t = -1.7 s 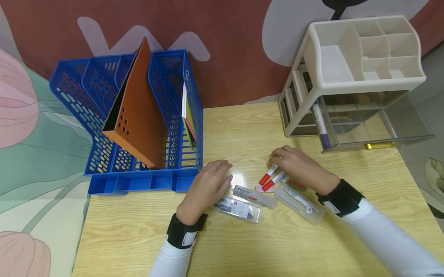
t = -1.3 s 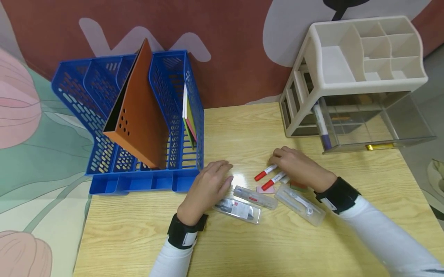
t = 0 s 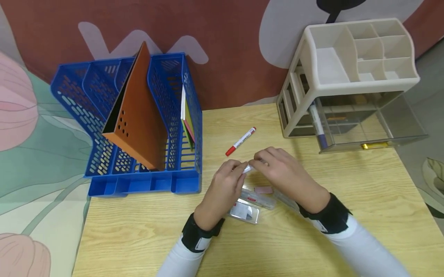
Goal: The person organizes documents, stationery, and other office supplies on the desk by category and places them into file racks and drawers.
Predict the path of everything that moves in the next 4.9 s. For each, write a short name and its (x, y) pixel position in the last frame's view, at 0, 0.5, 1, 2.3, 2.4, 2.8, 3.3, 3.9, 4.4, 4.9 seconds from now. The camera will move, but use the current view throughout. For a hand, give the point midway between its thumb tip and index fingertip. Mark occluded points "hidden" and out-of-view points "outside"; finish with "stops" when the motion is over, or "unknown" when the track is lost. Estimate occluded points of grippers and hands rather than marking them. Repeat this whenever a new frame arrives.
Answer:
white marker with red cap: (249, 168) (249, 157) (253, 156) (311, 158) (324, 158) (356, 145) (359, 120) (345, 111) (333, 117) (329, 122)
left hand: (249, 170) (241, 163) (244, 164) (228, 159) (227, 159) (225, 158) (224, 160) (220, 168) (218, 169) (215, 171)
right hand: (257, 166) (265, 152) (263, 159) (313, 153) (326, 151) (359, 139) (368, 120) (351, 112) (336, 115) (332, 113)

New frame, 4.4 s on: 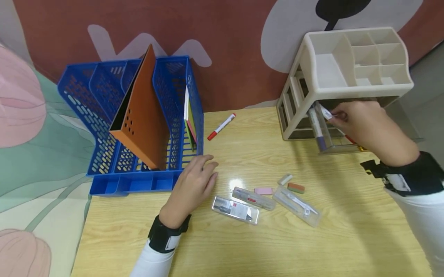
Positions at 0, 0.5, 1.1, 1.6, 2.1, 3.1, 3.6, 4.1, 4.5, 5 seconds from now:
white marker with red cap: (332, 119) (327, 124) stops
white marker with red cap and red label: (221, 127) (221, 127) (221, 127) (221, 127) (221, 127) (221, 127) (218, 125) (222, 130) (226, 135) (236, 146)
left hand: (219, 169) (216, 171) (215, 172) (217, 176) (227, 182) (229, 183) (227, 181) (231, 170) (231, 160) (230, 155)
right hand: (334, 118) (330, 116) (340, 122) (306, 142) (264, 147) (234, 127) (227, 125) (231, 131) (237, 135) (248, 146)

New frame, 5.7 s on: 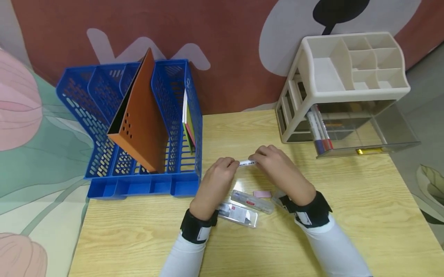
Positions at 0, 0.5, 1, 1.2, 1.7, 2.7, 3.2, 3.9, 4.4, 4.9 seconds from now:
white marker with red cap and red label: (245, 163) (250, 159) (247, 146) (251, 147) (264, 144) (369, 134) (390, 120) (353, 120) (344, 119) (336, 125)
left hand: (237, 165) (241, 163) (238, 157) (243, 159) (238, 158) (225, 164) (226, 172) (225, 178) unknown
right hand: (255, 161) (258, 154) (262, 140) (256, 145) (268, 143) (372, 132) (393, 112) (362, 120) (347, 118) (336, 120)

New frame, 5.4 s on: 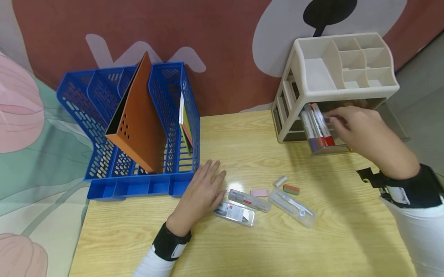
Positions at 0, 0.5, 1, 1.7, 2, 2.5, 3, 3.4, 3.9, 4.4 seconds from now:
clear top drawer with gold handle: (339, 137) (339, 137) (339, 137) (339, 137) (354, 125) (350, 119) (345, 112) (341, 109) stops
left hand: (226, 182) (226, 181) (231, 181) (235, 182) (233, 183) (231, 182) stops
right hand: (333, 118) (370, 120) (402, 138) (380, 148) (373, 148) (369, 134) (361, 116) (357, 108) (354, 112) (338, 122)

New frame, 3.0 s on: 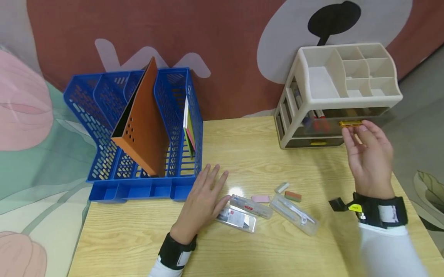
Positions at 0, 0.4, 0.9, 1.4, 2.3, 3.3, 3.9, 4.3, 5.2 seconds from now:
clear middle drawer with gold handle: (326, 132) (326, 132) (326, 132) (327, 131) hidden hidden hidden (339, 149) (341, 148)
left hand: (230, 185) (230, 185) (230, 185) (232, 187) (232, 187) (233, 189) (232, 188) (233, 189) (243, 183)
right hand: (364, 124) (359, 115) (356, 120) (341, 129) unknown

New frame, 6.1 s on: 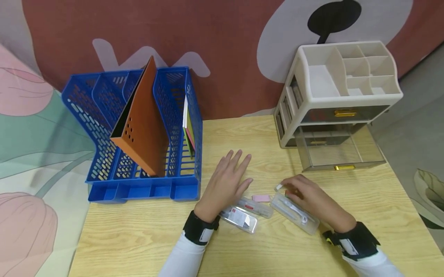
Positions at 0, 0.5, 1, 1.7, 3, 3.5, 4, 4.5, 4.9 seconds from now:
orange and green eraser: (292, 192) (291, 193) (301, 184) (325, 164) (311, 144) (309, 148) stops
right hand: (287, 191) (289, 196) (292, 195) (323, 166) (310, 146) (313, 143) (306, 153) (276, 183) (271, 184)

